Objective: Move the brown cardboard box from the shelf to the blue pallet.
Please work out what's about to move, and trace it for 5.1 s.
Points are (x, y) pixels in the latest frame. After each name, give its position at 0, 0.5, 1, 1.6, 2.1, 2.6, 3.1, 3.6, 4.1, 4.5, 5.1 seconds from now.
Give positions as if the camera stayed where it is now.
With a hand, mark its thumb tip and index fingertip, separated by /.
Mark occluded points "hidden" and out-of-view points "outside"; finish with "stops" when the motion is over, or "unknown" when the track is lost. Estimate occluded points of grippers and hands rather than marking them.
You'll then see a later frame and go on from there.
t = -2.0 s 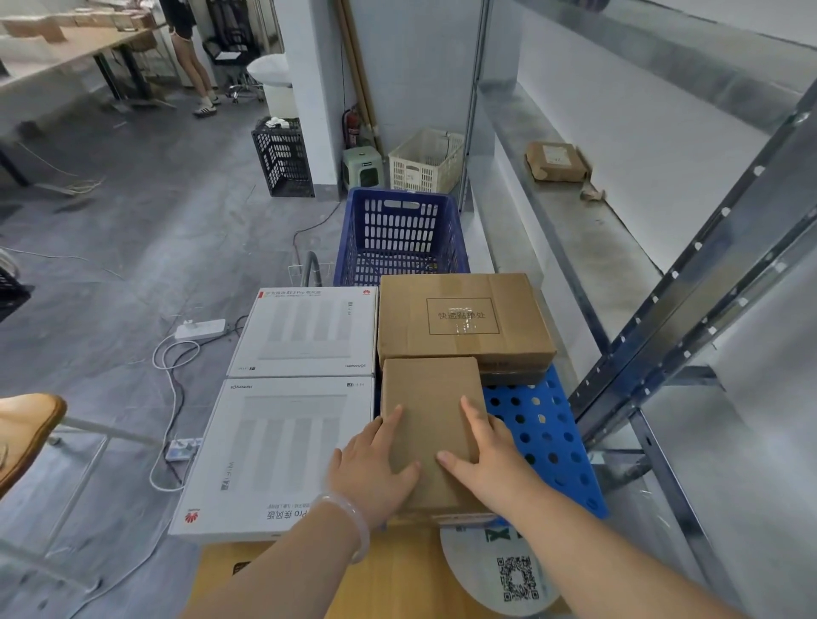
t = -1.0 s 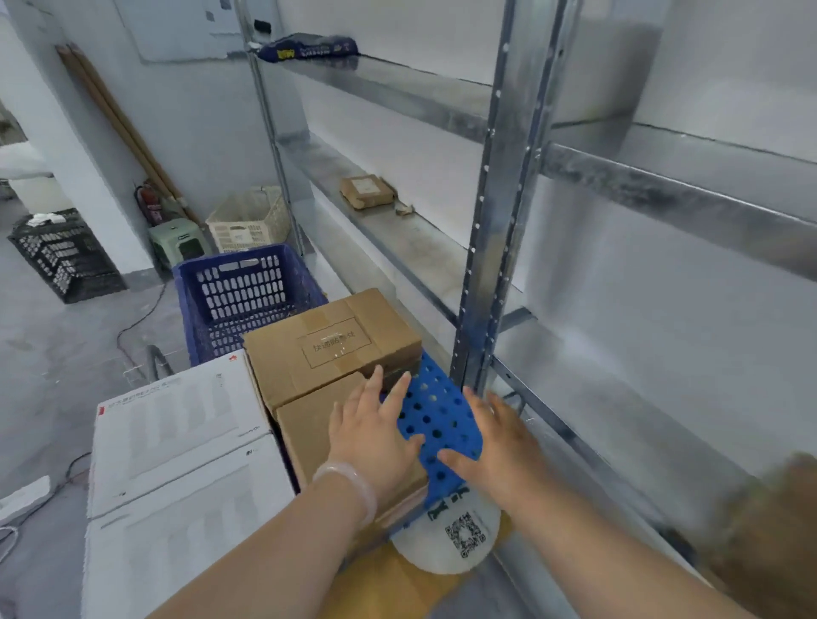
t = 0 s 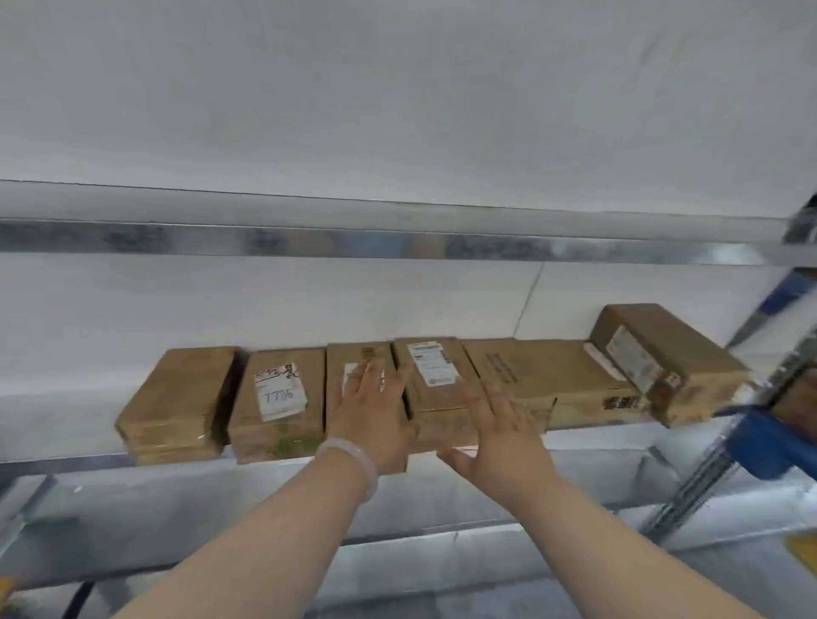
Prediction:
plain dark brown cardboard box: (666, 360) (666, 360) (666, 360) (670, 358) (674, 348) (586, 356) (360, 485) (129, 544) outside outside outside
left hand: (417, 415)/(407, 354) (629, 418)/(621, 362) (679, 362)/(673, 322) (675, 346)/(648, 320) (692, 337)/(647, 309) (610, 348)/(561, 316) (379, 488)/(289, 458) (131, 544)/outside outside outside outside
right hand: (439, 444)/(460, 376) (647, 443)/(685, 390) (705, 364)/(736, 330) (687, 329)/(684, 318) (690, 335)/(680, 308) (600, 343)/(583, 302) (371, 469)/(341, 402) (122, 518)/(85, 455) outside outside outside

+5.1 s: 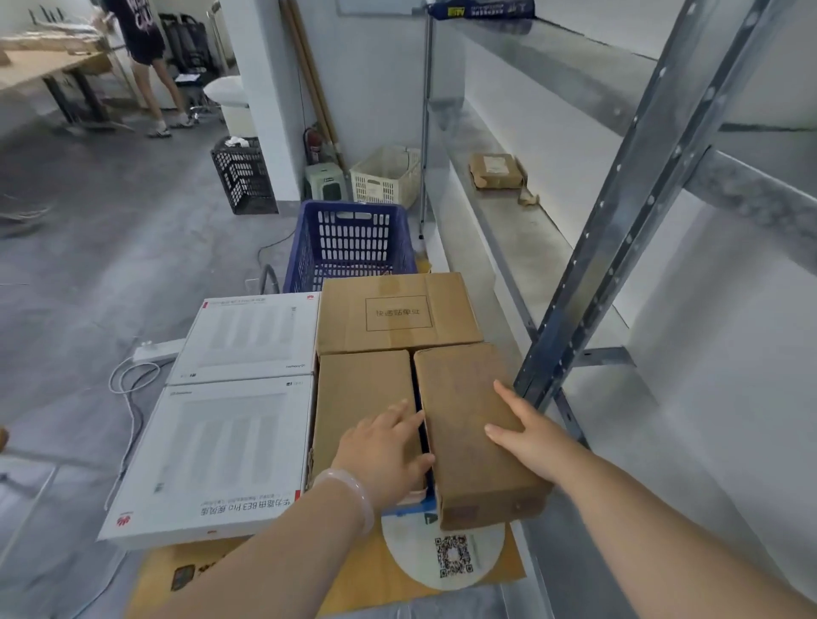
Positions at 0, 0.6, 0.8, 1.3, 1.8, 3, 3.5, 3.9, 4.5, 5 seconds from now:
plain dark brown cardboard box: (475, 431) (464, 424) (464, 424) (459, 411) stops
small taped cardboard box: outside outside outside outside outside outside outside outside outside (696, 605)
left hand: (432, 448)/(423, 401) (441, 452)/(427, 393) (440, 461)/(424, 395) (433, 448)/(414, 389) (424, 447)/(403, 390) outside outside outside outside outside/(669, 551)
right hand: (483, 420)/(495, 374) (472, 422)/(484, 376) (468, 428)/(484, 377) (459, 434)/(479, 373) (451, 440)/(468, 379) outside outside outside outside outside/(777, 594)

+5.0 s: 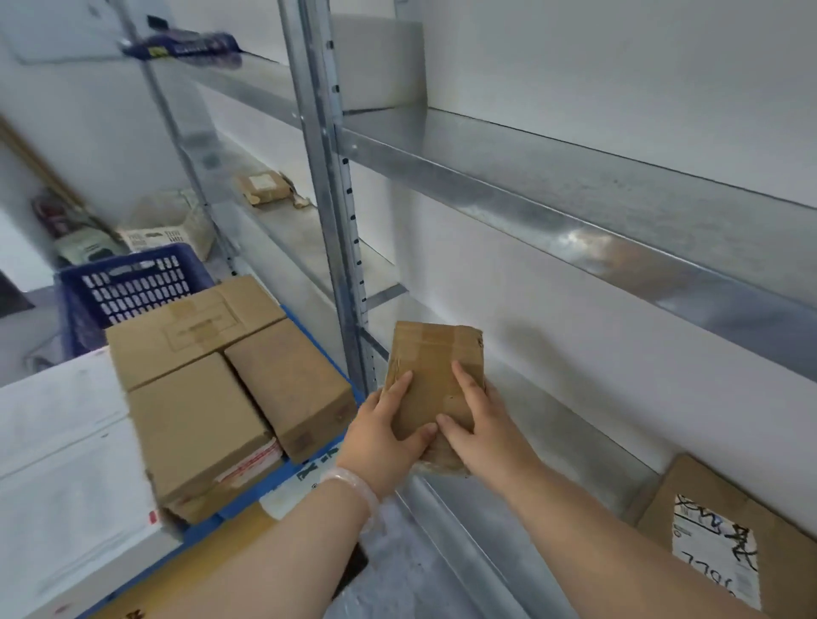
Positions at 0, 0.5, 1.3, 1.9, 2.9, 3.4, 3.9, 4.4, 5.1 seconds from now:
small taped cardboard box: (434, 389) (228, 401) (118, 349) (130, 319) (137, 320) (134, 316) (139, 321) (135, 319) (141, 324)
left hand: (436, 421)/(408, 367) (224, 439)/(176, 390) (89, 371)/(41, 332) (105, 322)/(60, 301) (111, 324)/(101, 329) (78, 306)/(86, 329) (91, 323)/(93, 333) (113, 322)/(73, 306) (117, 308)/(63, 283)
right hand: (437, 411)/(456, 355) (228, 426)/(236, 355) (121, 341)/(134, 306) (130, 305)/(134, 282) (132, 303)/(135, 279) (194, 272)/(208, 265) (224, 297)/(244, 289) (129, 307)/(135, 272) (151, 313)/(166, 265)

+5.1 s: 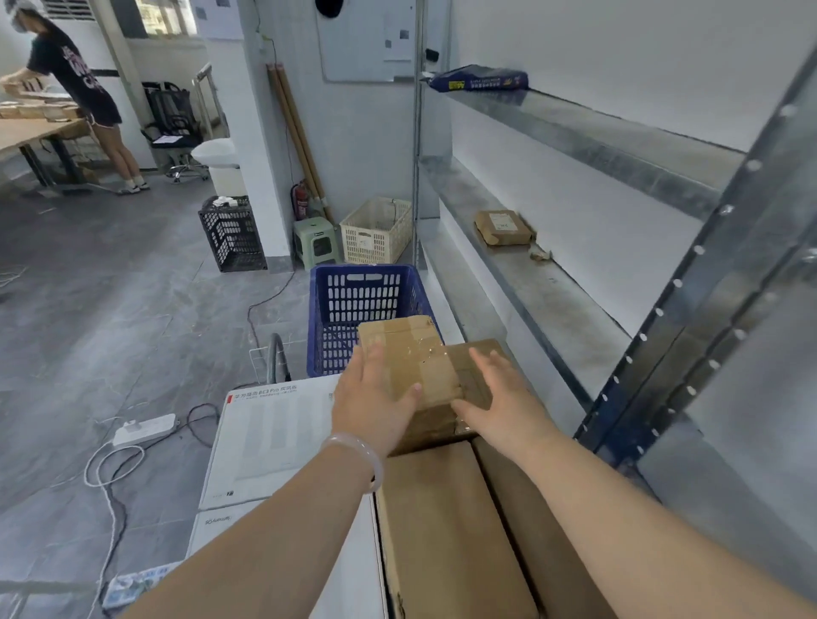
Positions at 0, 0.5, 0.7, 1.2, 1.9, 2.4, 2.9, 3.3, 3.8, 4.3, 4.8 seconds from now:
cardboard box labeled 7786: hidden hidden hidden hidden hidden outside outside outside (610, 562) (549, 460) (540, 381)
left hand: (419, 380)/(377, 333) outside/(766, 582) outside unknown
right hand: (449, 398)/(472, 341) outside outside unknown

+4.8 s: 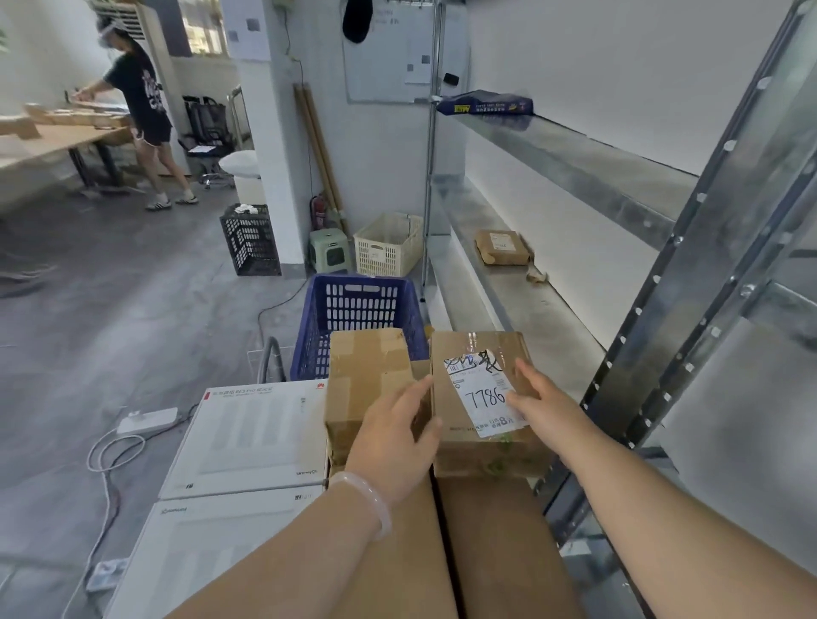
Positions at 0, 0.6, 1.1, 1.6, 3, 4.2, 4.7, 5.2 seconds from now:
cardboard box labeled 7786: (485, 398) (458, 378) (456, 378) (462, 380) stops
long cardboard box with scribbled label: hidden hidden hidden hidden hidden hidden outside (71, 618)
left hand: (437, 414)/(429, 369) (416, 403)/(413, 374) (423, 412)/(420, 375) (460, 427)/(456, 375) unknown
right hand: (508, 388)/(516, 350) (473, 365)/(477, 335) (466, 368)/(475, 337) (479, 431)/(502, 371) unknown

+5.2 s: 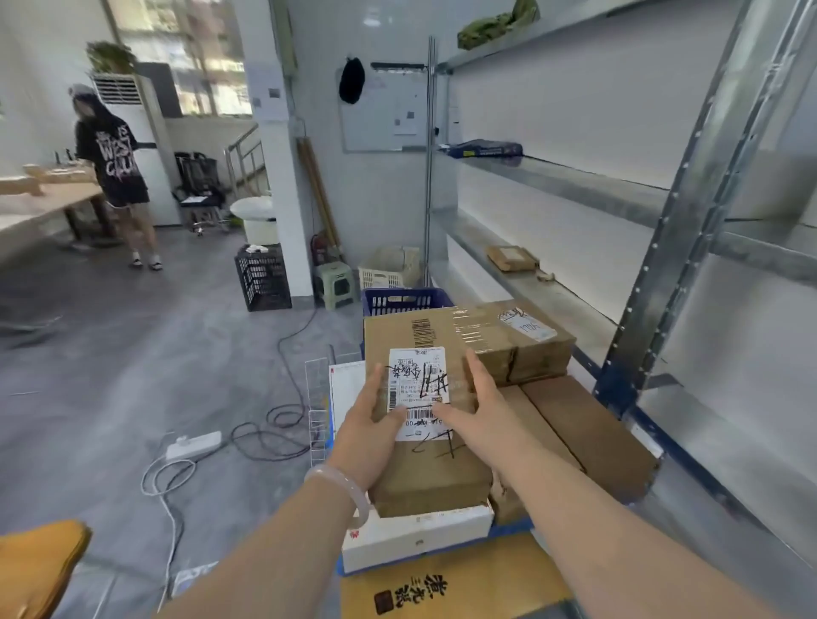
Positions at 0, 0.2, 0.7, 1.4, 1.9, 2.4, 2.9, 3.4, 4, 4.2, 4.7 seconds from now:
long cardboard box with scribbled label: (421, 406) (399, 390) (390, 331) (365, 348) (361, 346) (365, 357) (370, 360) (368, 359) (373, 354) stops
left hand: (401, 406)/(386, 362) (384, 387)/(358, 351) (376, 348)/(346, 343) (328, 350)/(317, 340) (327, 345)/(290, 324) (340, 359)/(318, 339) (344, 362)/(326, 342) (345, 362)/(322, 342) (352, 358)/(329, 339) stops
right hand: (433, 404)/(468, 347) (418, 389)/(441, 363) (405, 334)/(414, 325) (397, 318)/(420, 301) (401, 328)/(417, 322) (378, 359)/(410, 332) (380, 364)/(413, 338) (379, 370)/(394, 339) (389, 363)/(399, 337) stops

